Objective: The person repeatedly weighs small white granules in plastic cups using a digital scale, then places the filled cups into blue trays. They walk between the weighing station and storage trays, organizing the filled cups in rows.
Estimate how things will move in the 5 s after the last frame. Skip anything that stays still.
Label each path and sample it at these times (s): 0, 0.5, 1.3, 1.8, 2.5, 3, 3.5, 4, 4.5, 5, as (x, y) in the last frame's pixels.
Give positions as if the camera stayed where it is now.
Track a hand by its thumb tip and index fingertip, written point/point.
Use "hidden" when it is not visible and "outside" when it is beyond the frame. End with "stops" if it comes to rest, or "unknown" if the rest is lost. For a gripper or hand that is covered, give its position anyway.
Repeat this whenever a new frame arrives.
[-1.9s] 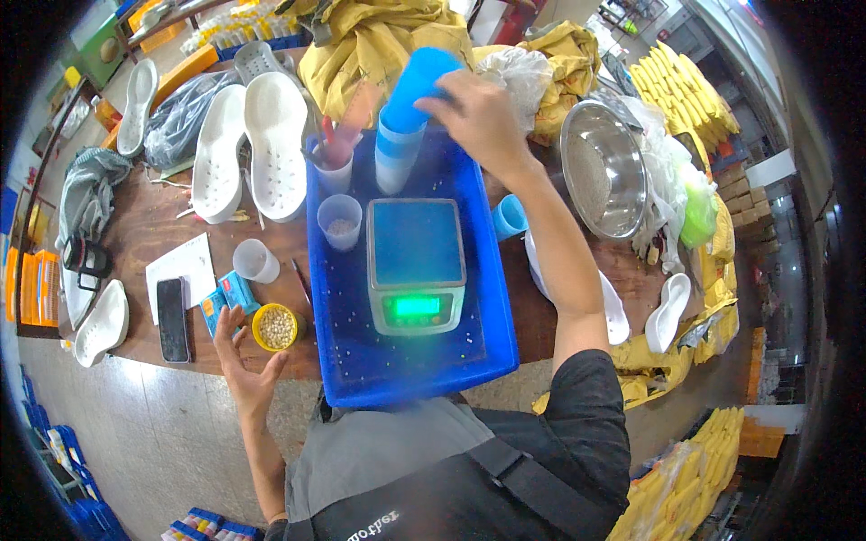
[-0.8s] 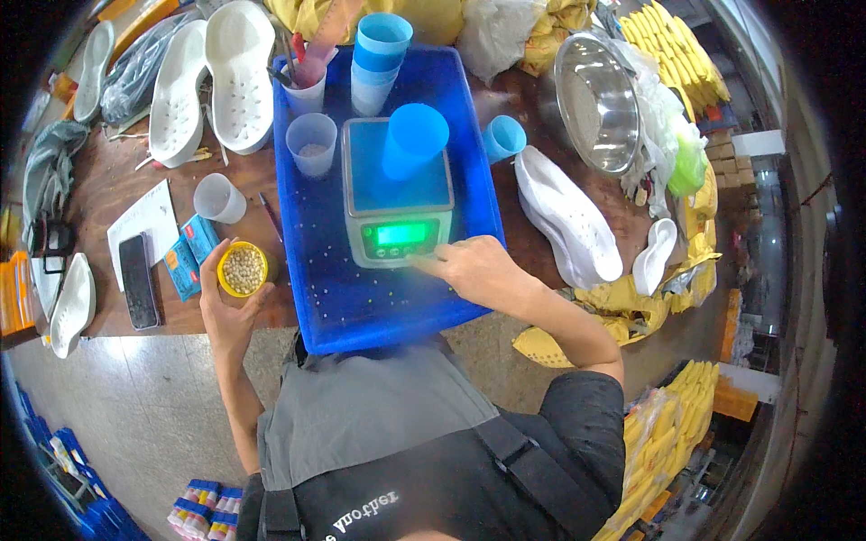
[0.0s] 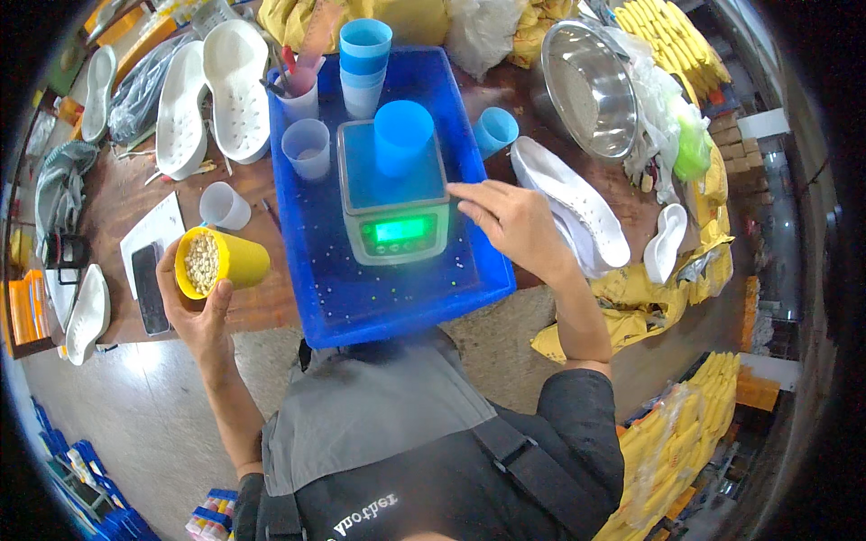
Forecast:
blue plastic cup: (402, 137) (402, 137) (387, 154) (389, 146) (362, 126) (386, 133) stops
yellow plastic cup: (221, 262) (283, 213) (330, 135) (302, 181) (338, 211) (269, 256) (251, 265) (252, 265) (274, 238) (289, 219)
left hand: (227, 276)/(184, 240) (305, 234)/(253, 170) (354, 162)/(323, 93) (331, 199)/(291, 141) (365, 227)/(338, 163) (301, 284)/(249, 202) (264, 292)/(215, 221) (259, 298)/(211, 221) (276, 262)/(236, 186) (306, 237)/(259, 180)
right hand: (463, 209)/(455, 191) (431, 170)/(442, 110) (380, 186)/(396, 122) (400, 188)/(419, 113) (366, 156)/(327, 146) (424, 191)/(429, 147) (442, 259)/(413, 247) (452, 222)/(443, 211) (455, 166)/(452, 140) (392, 171)/(407, 95)

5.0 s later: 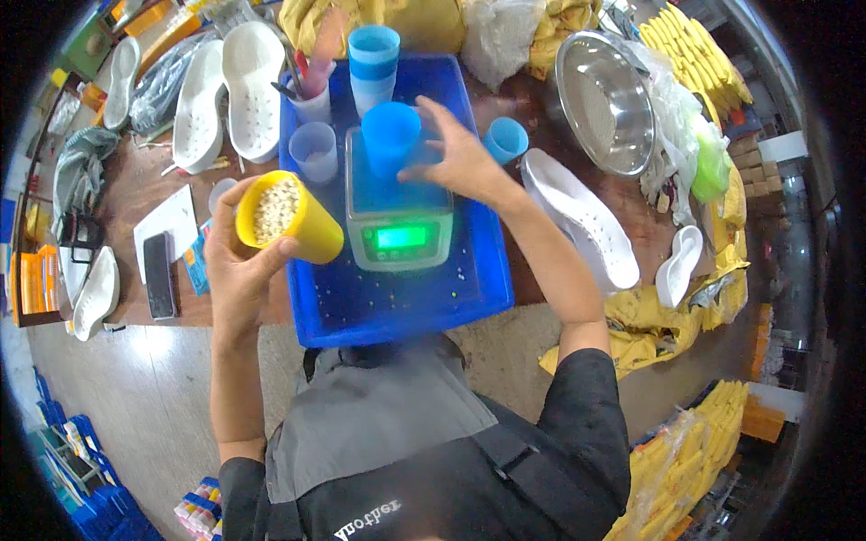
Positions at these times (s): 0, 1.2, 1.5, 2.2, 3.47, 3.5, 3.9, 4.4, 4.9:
blue plastic cup: (390, 139) (390, 139) (390, 139) (405, 163) (396, 152) (396, 152) (396, 152) hidden hidden
yellow plastic cup: (287, 219) (341, 101) (365, 111) (321, 236) (268, 293) (251, 309) (142, 417) (94, 426) (69, 423)
left hand: (300, 237)/(263, 180) (402, 158)/(416, 132) (388, 167)/(411, 108) (357, 196)/(343, 185) (304, 328)/(261, 241) (286, 344)/(241, 261) (157, 420)/(121, 391) (100, 417)/(85, 423) (66, 413)/(63, 427)
right hand: (397, 177)/(417, 102) (406, 202)/(426, 126) (434, 198)/(449, 126) (416, 200)/(430, 128) (406, 182)/(422, 113) (427, 179)/(443, 111) (205, 368)/(193, 357) (95, 424)/(88, 424) (71, 417)/(69, 425)

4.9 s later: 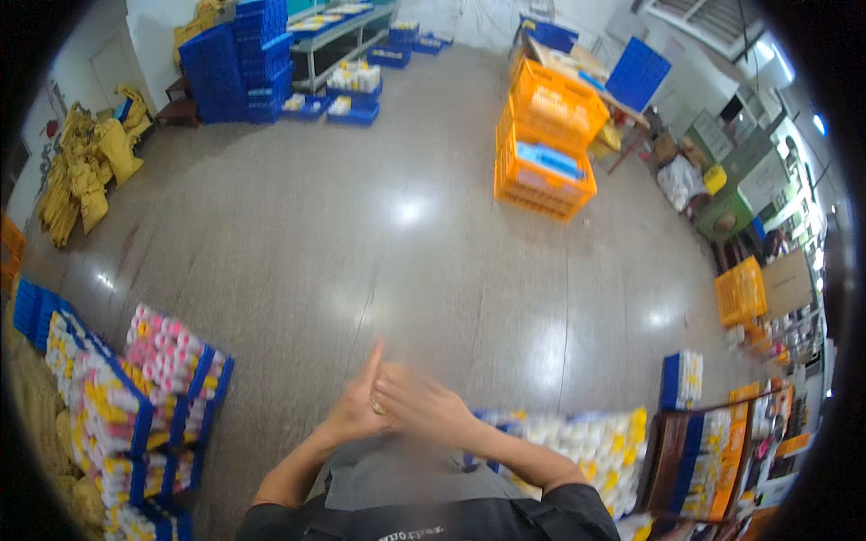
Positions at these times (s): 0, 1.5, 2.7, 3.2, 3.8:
yellow plastic cup: (383, 403) (454, 27) (438, 8) (430, 3) (415, 11)
left hand: (412, 428)/(378, 343) (460, 29)/(452, 22) (437, 10)/(438, 13) (426, 14)/(426, 17) (415, 19)/(413, 23)
right hand: (395, 422)/(376, 389) (454, 30)/(458, 24) (441, 4)/(438, 2) (433, 4)/(428, 3) (418, 12)/(413, 10)

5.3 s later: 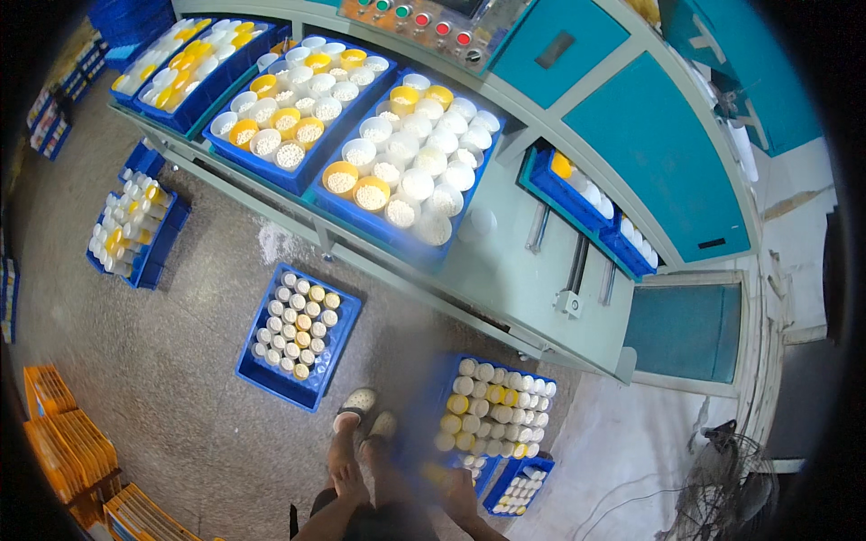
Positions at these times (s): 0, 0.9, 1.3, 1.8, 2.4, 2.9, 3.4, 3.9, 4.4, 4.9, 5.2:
yellow plastic cup: (437, 475) (414, 487) (405, 491) (399, 492) (402, 485) (405, 481) (407, 477) (402, 477) (395, 478) (384, 478) (396, 450)
left hand: (367, 491)/(357, 467) (351, 493)/(345, 470) (340, 492)/(334, 463) (335, 488)/(331, 457) (341, 485)/(317, 459) (339, 483)/(331, 455) (401, 492)/(417, 466) (444, 494)/(453, 470) (443, 492)/(433, 474) (380, 492)/(377, 470) (394, 465)/(398, 436)
right hand: (435, 484)/(442, 475) (409, 491)/(413, 485) (403, 509)/(414, 493) (398, 508)/(409, 493) (399, 504)/(412, 486) (401, 499)/(414, 483) (398, 493)/(407, 481) (438, 500)/(455, 480) (434, 493)/(434, 479) (396, 462)/(379, 449) (445, 420)/(420, 414)

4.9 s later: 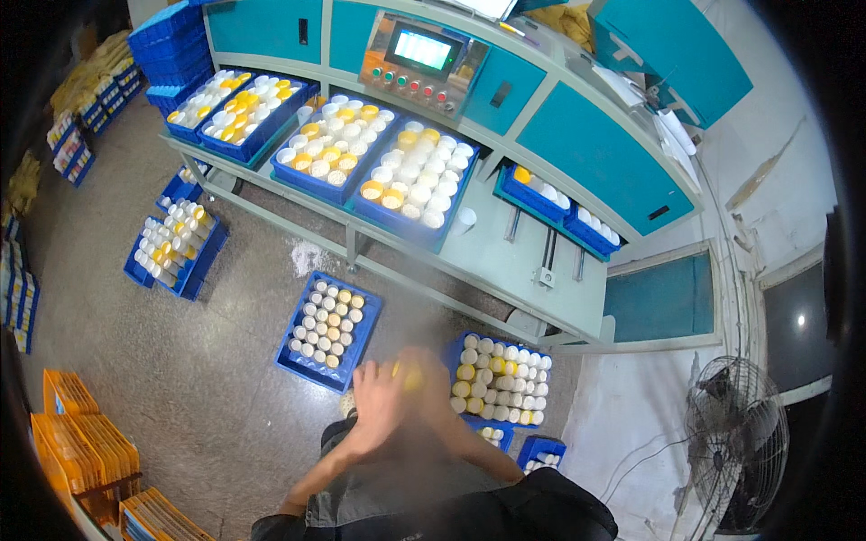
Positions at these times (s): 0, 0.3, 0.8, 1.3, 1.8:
yellow plastic cup: (409, 375) (417, 346) (442, 263) (396, 283) (302, 323)
left hand: (406, 390)/(404, 358) (416, 359)/(418, 323) (454, 277)/(434, 246) (419, 288)/(385, 267) (326, 319)/(287, 306)
right hand: (417, 359)/(405, 356) (448, 325)/(431, 322) (471, 248)/(461, 246) (488, 215)/(477, 215) (435, 208)/(440, 202)

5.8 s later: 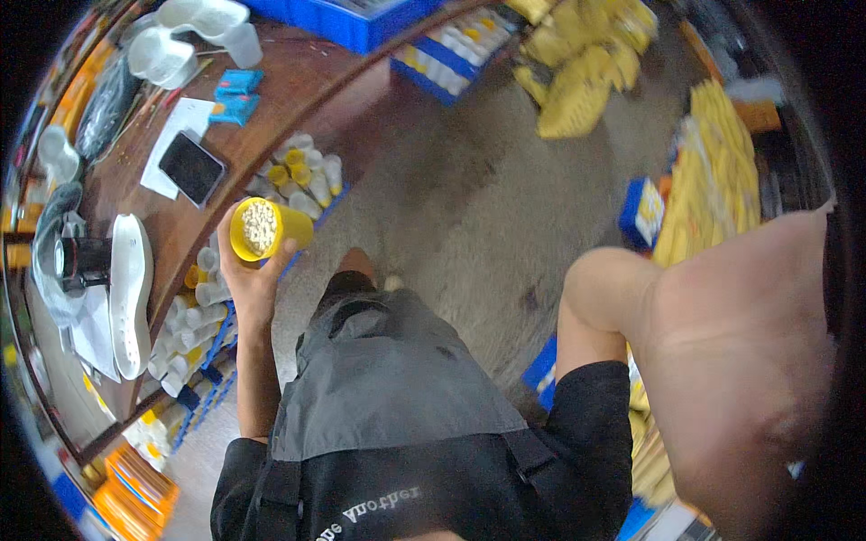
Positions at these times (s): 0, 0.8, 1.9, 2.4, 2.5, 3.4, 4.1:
yellow plastic cup: (269, 230) outside outside outside (291, 0) outside outside
left hand: (294, 243)/(248, 207) outside outside outside outside/(248, 10) outside outside

